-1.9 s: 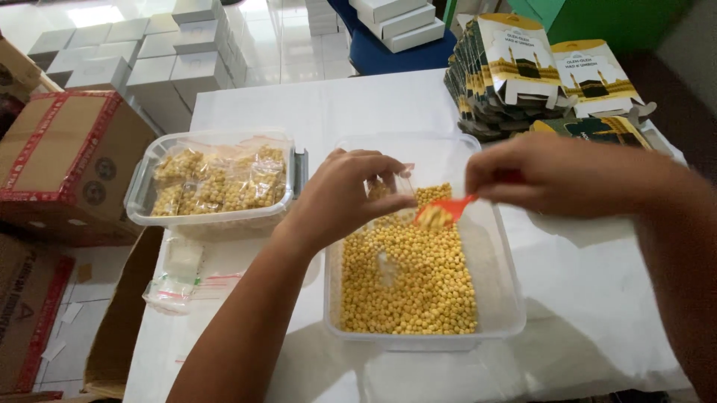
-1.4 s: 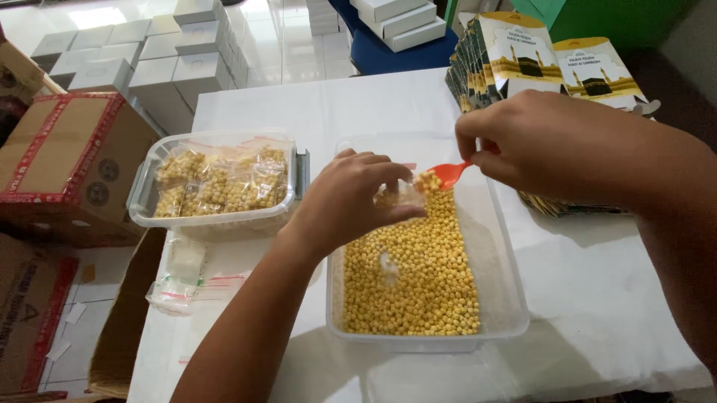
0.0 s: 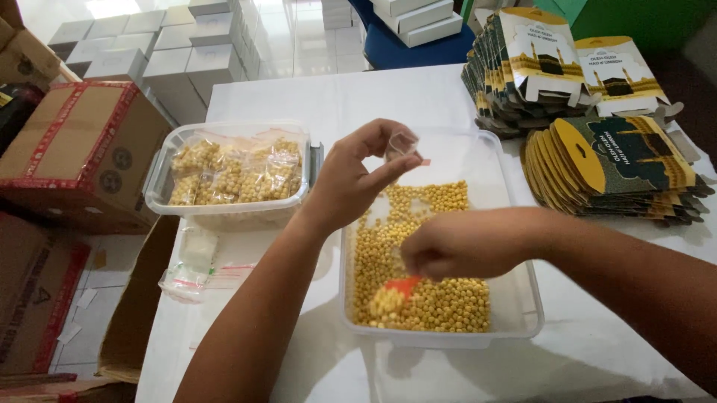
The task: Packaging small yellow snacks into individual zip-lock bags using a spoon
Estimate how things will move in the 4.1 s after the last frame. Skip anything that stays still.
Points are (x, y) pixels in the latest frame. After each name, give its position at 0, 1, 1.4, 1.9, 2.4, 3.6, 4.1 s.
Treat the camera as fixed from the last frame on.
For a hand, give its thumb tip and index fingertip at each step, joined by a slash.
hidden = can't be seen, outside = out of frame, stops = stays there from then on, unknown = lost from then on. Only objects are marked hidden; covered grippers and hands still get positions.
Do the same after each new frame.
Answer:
red plastic spoon: (408, 284) (475, 167) (475, 166) (476, 159) (478, 181) (416, 247) (416, 247)
small clear zip-lock bag: (400, 150) (410, 183) (410, 185) (406, 186) (406, 176) (417, 170) (422, 169)
left hand: (424, 161)/(417, 142) (436, 205)/(423, 171) (436, 205)/(423, 173) (435, 200)/(419, 178) (432, 187)/(402, 169) (409, 147)/(407, 153) (419, 149)/(414, 156)
right hand: (424, 268)/(424, 278) (499, 164)/(498, 170) (498, 163)/(499, 166) (503, 160)/(499, 158) (510, 187)/(519, 186) (432, 145)/(434, 152) (428, 150)/(432, 157)

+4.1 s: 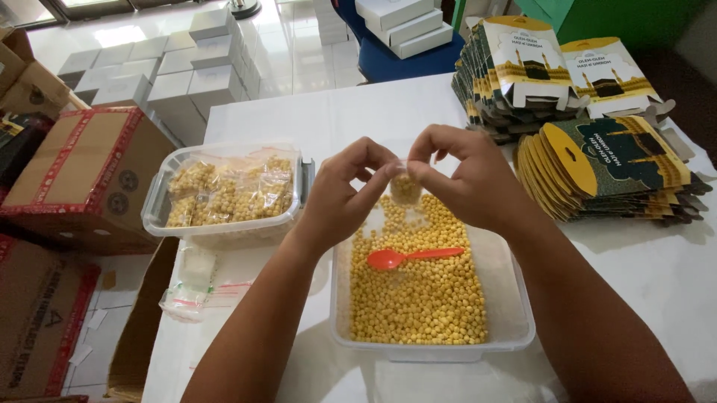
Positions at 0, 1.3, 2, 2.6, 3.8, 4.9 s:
small clear zip-lock bag: (404, 184) (290, 137) hidden hidden hidden hidden
small clear zip-lock bag: hidden hidden hidden (182, 350) (404, 157) (402, 152)
left hand: (399, 165)/(395, 171) (297, 135)/(265, 84) (235, 235)/(235, 203) (200, 355)/(202, 322) (405, 162)/(417, 145) (387, 155)/(352, 67)
right hand: (409, 165)/(414, 171) (407, 169)/(424, 187) (400, 180)/(420, 197) (401, 181)/(422, 192) (413, 162)/(419, 175) (420, 146)/(427, 147)

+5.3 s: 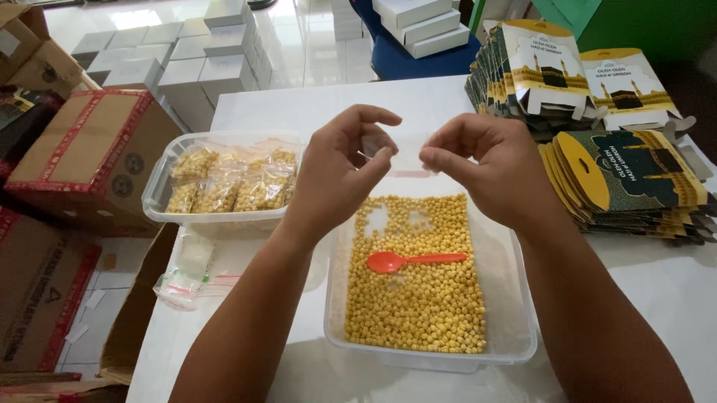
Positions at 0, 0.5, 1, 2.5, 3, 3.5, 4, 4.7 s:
red plastic spoon: (410, 260) (410, 260) (410, 260) (410, 260) (410, 260) (410, 260) (410, 260) (414, 286)
small clear zip-lock bag: (408, 154) (408, 162) (413, 171) (423, 173) (418, 174) (425, 184) (413, 168) (407, 174)
left hand: (386, 150)/(399, 126) (423, 174)/(388, 186) (417, 165)/(402, 192) (419, 175)/(406, 184) (433, 191)/(430, 151) (435, 190)/(429, 166) (425, 184)/(418, 155) (420, 189)/(412, 160)
right hand: (419, 152)/(426, 157) (411, 163)/(421, 172) (412, 179)/(406, 180) (429, 167)/(436, 176) (418, 166)/(444, 186) (425, 169)/(460, 198) (433, 231)/(439, 236) (433, 266)/(439, 262)

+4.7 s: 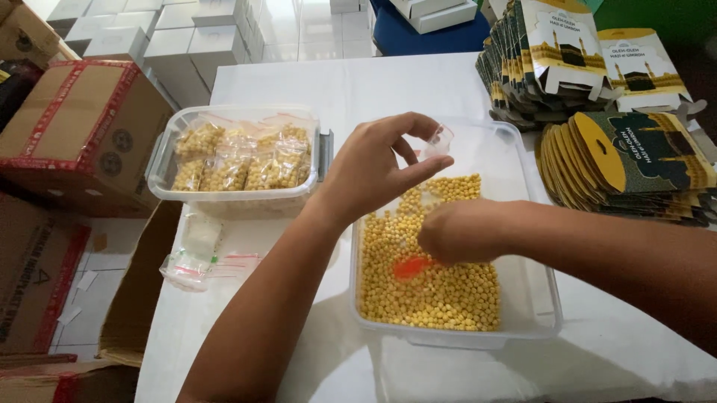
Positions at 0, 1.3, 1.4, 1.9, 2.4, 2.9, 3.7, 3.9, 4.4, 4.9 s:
red plastic spoon: (423, 263) (515, 180) (520, 167) (502, 158) (513, 153) (434, 294) (524, 154) (517, 158) (502, 164) (526, 124)
small clear zip-lock bag: (435, 146) (437, 169) (440, 169) (436, 174) (429, 153) (433, 137) (434, 168) (433, 174) (436, 176) (436, 152)
left hand: (449, 161)/(439, 132) (455, 188)/(445, 159) (457, 189)/(446, 161) (451, 191)/(448, 160) (446, 156)/(444, 142) (443, 138)/(440, 116) (451, 182)/(445, 156) (453, 189)/(448, 157) (457, 191)/(452, 159) (453, 163)/(448, 147)
right hand: (444, 244)/(449, 239) (540, 172)/(540, 183) (547, 159)/(543, 168) (528, 152)/(524, 156) (562, 147)/(545, 159) (445, 273)/(459, 284) (553, 150)/(541, 151) (535, 149)/(529, 153) (522, 157)/(520, 166) (592, 127)/(565, 156)

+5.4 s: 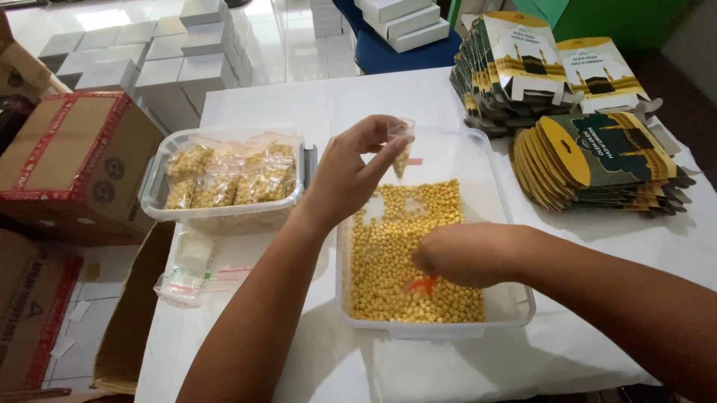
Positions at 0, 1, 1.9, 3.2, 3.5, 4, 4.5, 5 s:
red plastic spoon: (423, 283) (474, 163) (472, 151) (405, 263) stops
small clear zip-lock bag: (400, 148) (404, 177) (405, 166) (411, 152) (417, 162) (409, 162) (338, 111) hidden
left hand: (407, 139)/(404, 127) (423, 191)/(418, 166) (420, 173)/(408, 164) (403, 134)/(397, 138) (410, 143)/(405, 149) (401, 140)/(393, 151) (334, 106)/(317, 71) (232, 159)/(237, 141)
right hand: (449, 265)/(440, 272) (500, 158)/(497, 162) (498, 150)/(497, 150) (419, 132)/(424, 137) (412, 144)/(417, 148) (427, 142)/(428, 149) (436, 106)/(420, 128) (428, 114)/(413, 142)

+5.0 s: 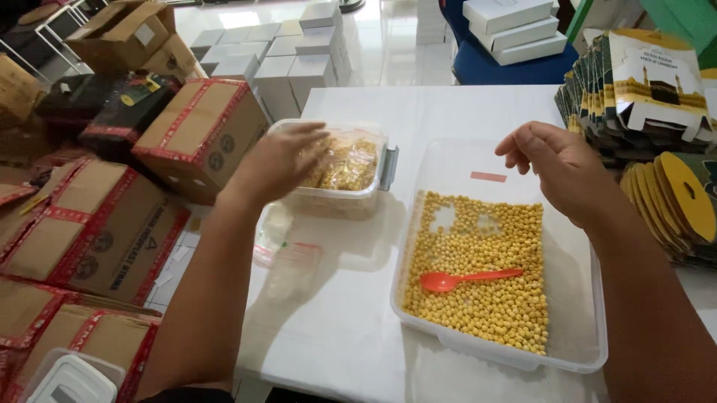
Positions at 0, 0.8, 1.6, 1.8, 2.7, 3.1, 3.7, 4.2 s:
small clear zip-lock bag: hidden (267, 298) (467, 162) (492, 145) (502, 153) (495, 158) (492, 163) (494, 165)
left hand: (325, 148)/(331, 134) (272, 312)/(267, 311) (459, 147)/(459, 142) (489, 124)/(477, 131) (508, 163)/(481, 183) (492, 152)/(480, 176) (490, 157)/(480, 166) (490, 164)/(484, 168)
right hand: (520, 131)/(498, 157) (541, 120)/(515, 151) (476, 206)/(468, 165) (511, 144)/(511, 145) (489, 164)/(501, 133) (485, 169)/(499, 122) (493, 161)/(494, 172) (498, 158)/(507, 175)

